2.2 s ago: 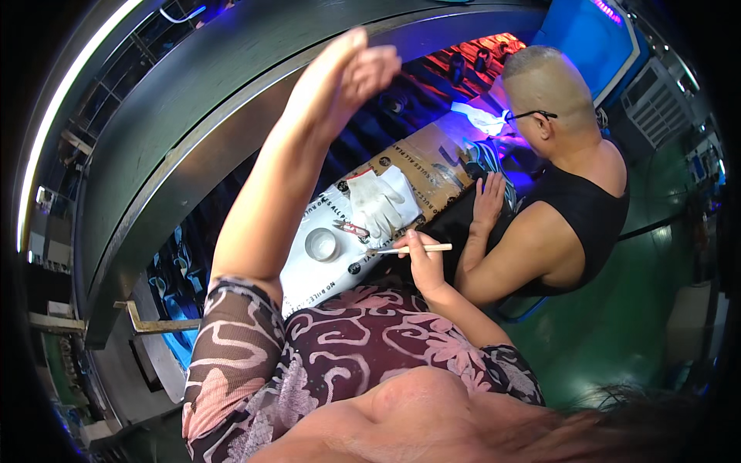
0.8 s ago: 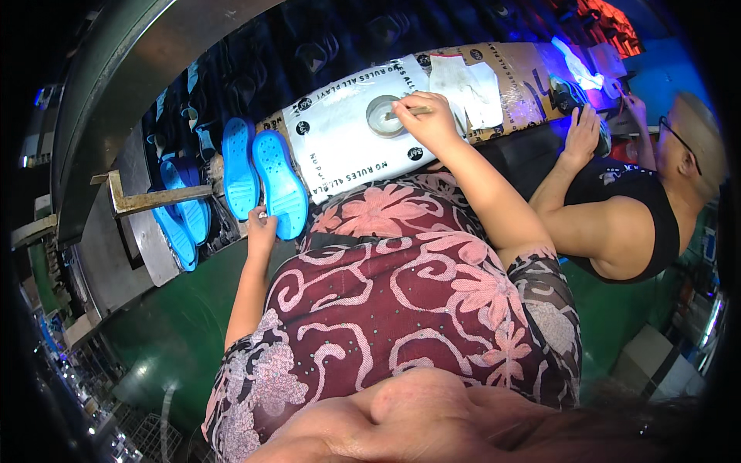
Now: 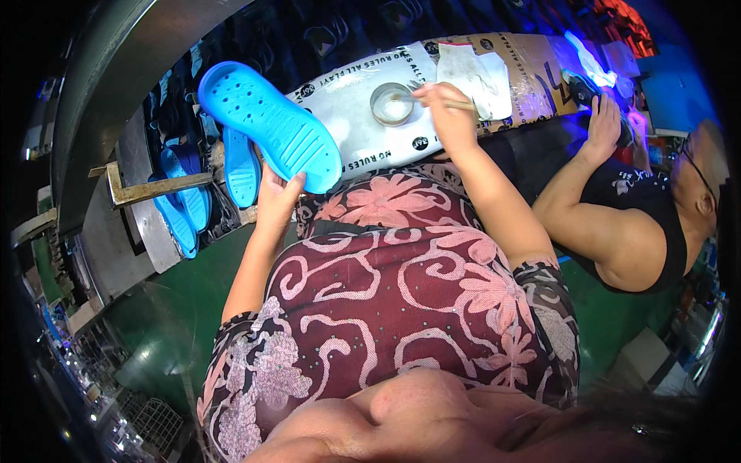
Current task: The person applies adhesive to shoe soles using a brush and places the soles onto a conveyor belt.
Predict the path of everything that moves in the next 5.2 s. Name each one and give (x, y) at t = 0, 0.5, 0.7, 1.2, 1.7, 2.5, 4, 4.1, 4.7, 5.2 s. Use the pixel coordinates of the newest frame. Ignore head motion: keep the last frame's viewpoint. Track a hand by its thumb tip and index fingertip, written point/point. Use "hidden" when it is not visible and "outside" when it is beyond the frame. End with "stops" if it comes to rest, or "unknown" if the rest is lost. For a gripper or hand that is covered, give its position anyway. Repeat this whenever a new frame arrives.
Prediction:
wooden-handled glue brush: (435, 102) (442, 107) (420, 142) (415, 144) (408, 147) (405, 145) (454, 129) (440, 123) (442, 125) (425, 116)
blue shoe sole: (271, 125) (263, 100) (276, 84) (284, 88) (285, 90) (288, 113) hidden hidden hidden hidden
blue shoe sole: (240, 162) (240, 162) (240, 162) (240, 162) (240, 162) (240, 162) (240, 162) (216, 155) (230, 140) (243, 99)
left hand: (303, 172)/(288, 147) (307, 145)/(288, 124) (318, 135)/(297, 113) (321, 142)/(299, 116) (326, 145)/(303, 119) (329, 141)/(321, 119) (263, 85)/(255, 68) (214, 141)/(199, 125) (224, 172)/(223, 171) (293, 144)/(282, 129)
right hand: (426, 87)/(418, 94) (447, 87)/(425, 98) (408, 125)/(399, 136) (398, 126)/(399, 140) (388, 138)/(394, 143) (387, 132)/(388, 140) (452, 109)/(436, 121) (436, 104)/(421, 117) (441, 105)/(426, 122) (420, 92)/(404, 111)

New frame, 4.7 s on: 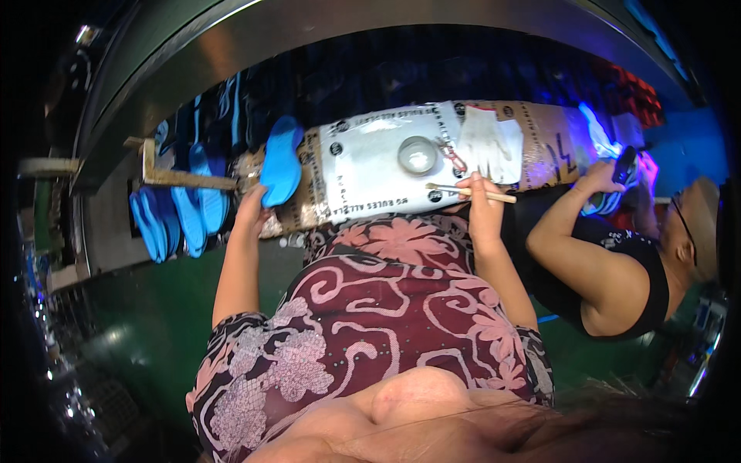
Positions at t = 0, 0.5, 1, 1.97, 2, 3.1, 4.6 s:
wooden-handled glue brush: (470, 192) (462, 183) (444, 197) (440, 198) (442, 198) (474, 197) (428, 184)
blue shoe sole: (281, 160) (325, 131) (367, 120) (350, 121) (349, 121) (335, 62) hidden
left hand: (265, 187)/(262, 186) (347, 181)/(338, 165) (374, 177)/(363, 160) (367, 176)/(358, 156) (367, 176)/(358, 155) (348, 147)/(340, 119) (199, 220)/(205, 218)
right hand: (473, 175)/(457, 187) (463, 164)/(446, 175) (435, 181)/(432, 192) (426, 185)/(429, 193) (427, 184)/(429, 192) (475, 178)/(458, 190) (436, 163)/(421, 178)

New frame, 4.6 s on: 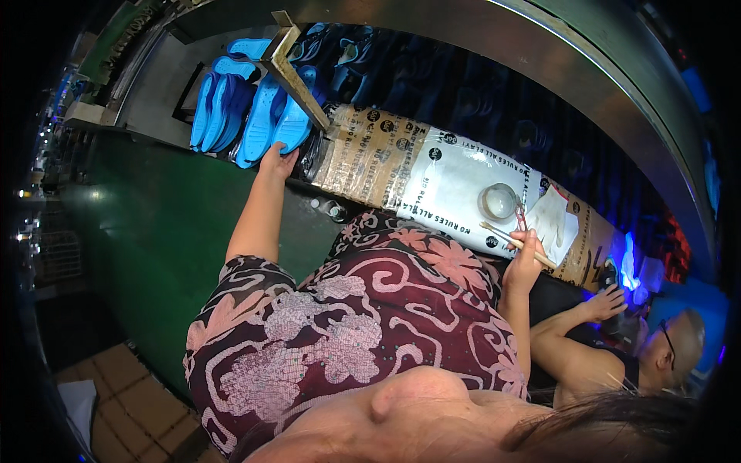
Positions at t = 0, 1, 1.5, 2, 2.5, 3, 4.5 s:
wooden-handled glue brush: (518, 244) (507, 248) (511, 250) (507, 250) (522, 246) (516, 222) (499, 245)
blue shoe sole: (296, 112) (386, 154) (386, 154) (386, 154) (386, 154) (384, 154) (458, 139)
blue shoe sole: (303, 119) (377, 166) stops
blue shoe sole: (259, 118) (260, 120) (275, 168) (349, 138) (402, 157) stops
blue shoe sole: (272, 123) (274, 124) (295, 164) (354, 142) hidden hidden hidden
left hand: (281, 141)/(285, 143) (253, 150)/(256, 162) (258, 208)/(261, 198) (319, 180)/(323, 175) (369, 171)/(363, 155) (366, 173)/(366, 166) (450, 198)/(453, 169)
right hand: (533, 234)/(514, 237) (524, 237)/(504, 240) (524, 237)/(509, 241) (521, 239)/(504, 241) (534, 236)/(518, 236) (516, 212)/(511, 215) (502, 230)/(490, 232)

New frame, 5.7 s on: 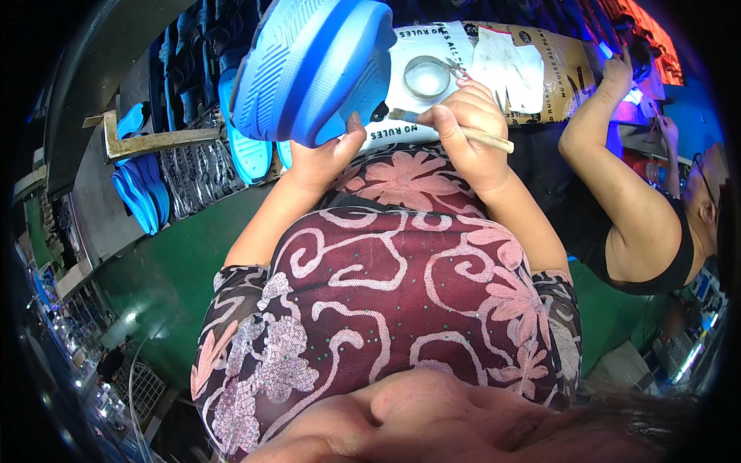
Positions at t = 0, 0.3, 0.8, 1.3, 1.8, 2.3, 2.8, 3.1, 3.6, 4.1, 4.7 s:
wooden-handled glue brush: (449, 128) (434, 132) (437, 127) (441, 124) (478, 124) (487, 123) (505, 128) (510, 136) (488, 122) (460, 113) (479, 110)
blue shoe sole: (318, 69) (311, 87) (313, 94) (328, 59) (317, 52) (301, 97) (505, 28) hidden hidden hidden hidden
blue shoe sole: (247, 141) (247, 141) (247, 141) (247, 141) (247, 141) (247, 141) (247, 141) (247, 141) (247, 141) (225, 134) (228, 88)
left hand: (356, 114)/(351, 87) (357, 109)/(356, 89) (360, 114)/(358, 95) (357, 114)/(344, 87) (352, 107)/(331, 77) (344, 111)/(342, 93) (431, 117)/(440, 47) unknown
right hand: (429, 112)/(433, 122) (412, 119)/(419, 125) (421, 111)/(426, 120) (428, 104)/(429, 114) (472, 101)/(464, 114) (489, 101)/(471, 111) (506, 109)/(488, 116) (516, 117)/(494, 123) (491, 104)/(471, 111) (457, 97)/(440, 107) (479, 88)/(459, 101)

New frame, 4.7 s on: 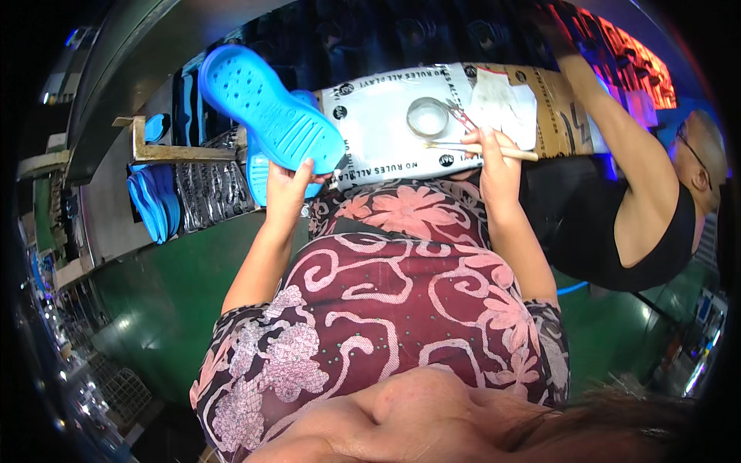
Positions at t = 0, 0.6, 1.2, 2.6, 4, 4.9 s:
wooden-handled glue brush: (482, 149) (440, 158) (447, 158) (461, 165) (478, 160) (440, 116)
blue shoe sole: (271, 112) (341, 87) (341, 90) (326, 98) hidden hidden
left hand: (311, 159)/(299, 141) (359, 149)/(346, 124) (359, 152)/(349, 128) (362, 145)/(354, 118) (297, 118)/(293, 103) (292, 177)/(296, 179)
right hand: (483, 129)/(465, 141) (424, 141)/(424, 153) (430, 142)/(432, 154) (446, 148)/(447, 158) (476, 142)/(461, 149) (428, 109)/(435, 115)

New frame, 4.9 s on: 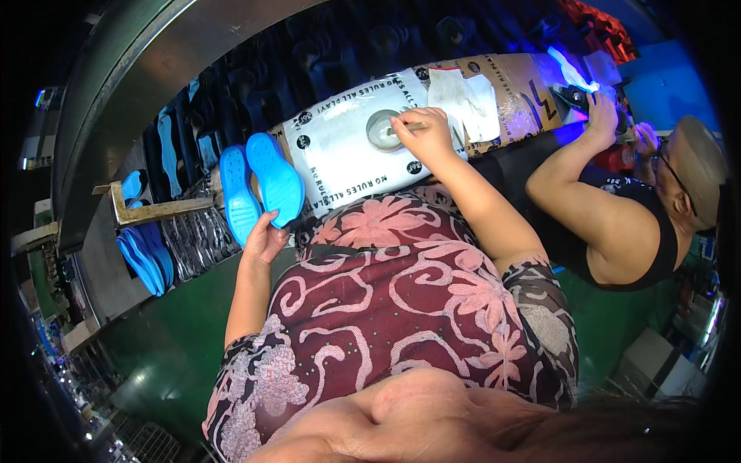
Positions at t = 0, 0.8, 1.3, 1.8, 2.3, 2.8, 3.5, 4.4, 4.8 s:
wooden-handled glue brush: (408, 127) (416, 128) (437, 142) (396, 172) (405, 165) (400, 173) (401, 175) (454, 164) (447, 162)
blue shoe sole: (276, 178) (268, 163) (269, 138) (282, 133) (284, 133) (290, 134) (325, 154) hidden hidden
left hand: (275, 210)/(280, 211) (291, 204)/(284, 185) (319, 172)/(302, 154) (328, 170)/(312, 153) (328, 173)/(311, 152) (331, 173)/(317, 153) (334, 169)/(333, 148) outside (314, 90)/(313, 73)
right hand: (395, 122)/(402, 127) (402, 121)/(407, 125) (438, 122)/(418, 134) (382, 162)/(382, 168) (385, 155)/(387, 163) (378, 165)/(386, 169) (377, 166)/(384, 171) (454, 145)/(437, 156) (449, 146)/(432, 155)

